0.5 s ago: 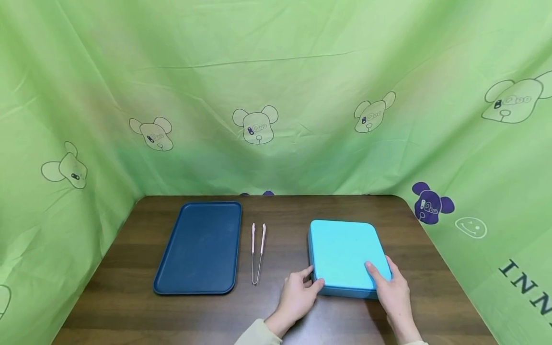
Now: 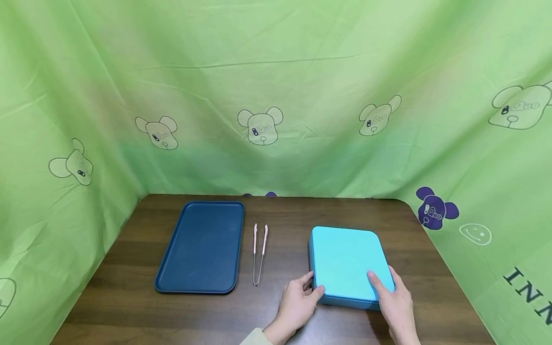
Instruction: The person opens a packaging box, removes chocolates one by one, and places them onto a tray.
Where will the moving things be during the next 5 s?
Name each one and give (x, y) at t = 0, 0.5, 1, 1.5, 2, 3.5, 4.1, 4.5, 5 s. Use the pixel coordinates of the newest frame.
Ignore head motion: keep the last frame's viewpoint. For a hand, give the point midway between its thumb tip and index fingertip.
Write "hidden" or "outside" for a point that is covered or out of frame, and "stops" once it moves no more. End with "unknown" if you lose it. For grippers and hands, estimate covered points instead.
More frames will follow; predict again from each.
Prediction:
blue chocolate box base: (349, 304) (348, 312) (343, 323) (329, 324) (316, 320) stops
light blue box lid: (350, 264) (350, 270) (344, 279) (329, 279) (315, 276) (310, 274) stops
left hand: (333, 278) (331, 284) (322, 292) (308, 294) (293, 290) (285, 269) (289, 276) stops
right hand: (397, 266) (397, 274) (392, 284) (376, 284) (361, 281) (364, 267) stops

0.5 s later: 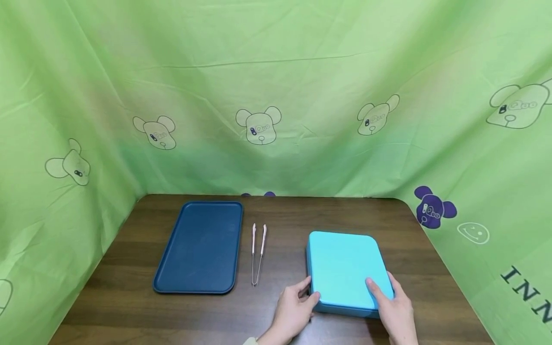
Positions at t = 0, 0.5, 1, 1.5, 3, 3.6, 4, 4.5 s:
blue chocolate box base: (347, 311) (341, 322) (328, 324) (314, 320) stops
light blue box lid: (348, 269) (342, 278) (328, 279) (313, 276) (308, 274) stops
left hand: (330, 284) (321, 291) (307, 293) (292, 289) (284, 269) (287, 275) stops
right hand: (396, 273) (390, 283) (374, 284) (360, 281) (363, 266) stops

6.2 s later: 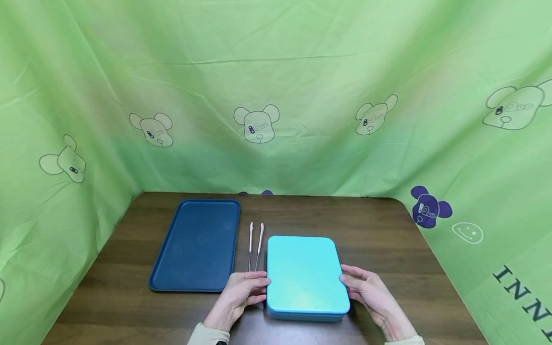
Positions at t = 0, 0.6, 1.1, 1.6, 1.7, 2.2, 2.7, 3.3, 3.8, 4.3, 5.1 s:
left hand: (285, 278) (284, 269) (285, 270) (286, 269) (284, 269) (283, 268) (282, 269) (283, 269) (282, 267) (279, 261) (283, 262)
right hand: (354, 271) (356, 264) (357, 263) (356, 263) (355, 264) (353, 263) (353, 260) (352, 259) (353, 260) (354, 257) (361, 258)

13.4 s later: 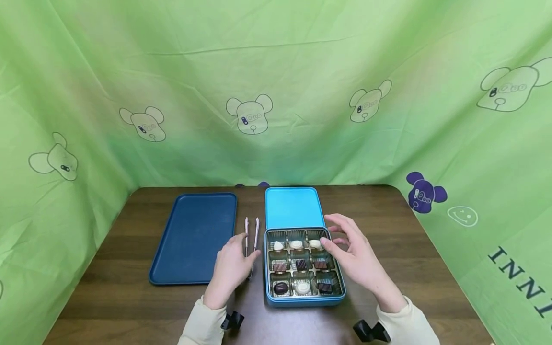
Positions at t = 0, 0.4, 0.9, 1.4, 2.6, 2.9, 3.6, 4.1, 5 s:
blue chocolate box base: (303, 267) (303, 267) (303, 267) (303, 267) (303, 267) (303, 267) (302, 267) (297, 268) (289, 268)
left hand: (268, 241) (267, 251) (267, 258) (268, 250) (265, 244) (262, 244) (253, 242) (258, 248) (266, 246)
right hand: (338, 227) (334, 241) (326, 253) (327, 254) (350, 248) (348, 246) (349, 247) (344, 250) (337, 251)

